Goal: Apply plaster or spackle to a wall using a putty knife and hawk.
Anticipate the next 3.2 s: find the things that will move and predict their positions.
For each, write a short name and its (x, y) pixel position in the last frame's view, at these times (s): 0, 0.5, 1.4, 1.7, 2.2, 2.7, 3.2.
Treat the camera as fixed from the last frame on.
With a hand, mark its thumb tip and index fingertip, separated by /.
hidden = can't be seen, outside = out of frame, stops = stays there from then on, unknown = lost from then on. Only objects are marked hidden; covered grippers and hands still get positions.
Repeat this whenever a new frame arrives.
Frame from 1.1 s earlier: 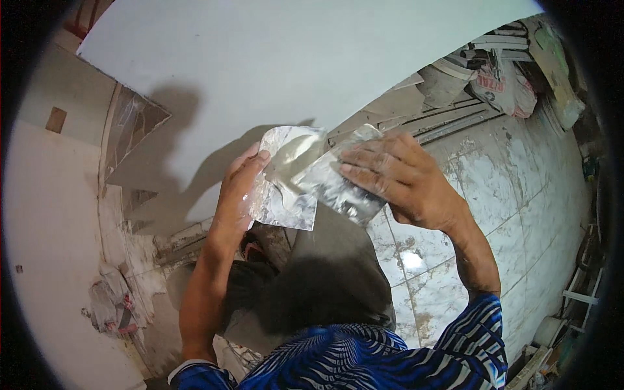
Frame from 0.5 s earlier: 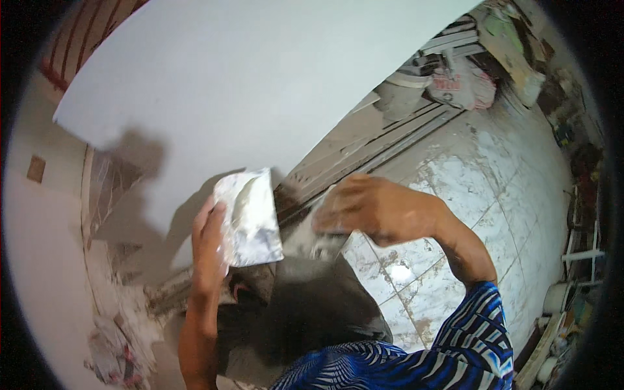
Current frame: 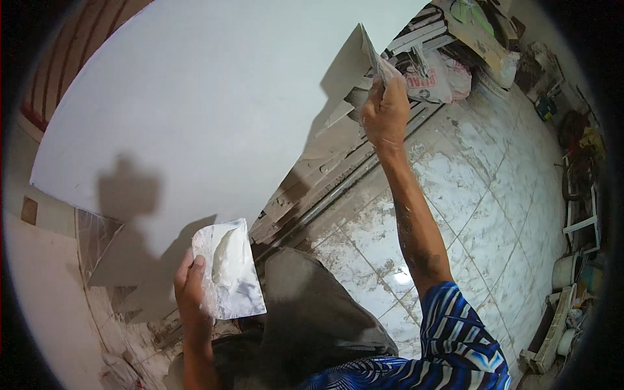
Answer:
flat metal putty scraper: (373, 58) (310, 129) (386, 54) (382, 31) (340, 103) (307, 78) (410, 19)
right hand: (371, 89)/(378, 58) (326, 137)/(318, 109) (373, 88)/(378, 57) (374, 56)/(385, 28) (354, 120)/(344, 92) (323, 97)/(318, 64) (402, 40)/(409, 30)

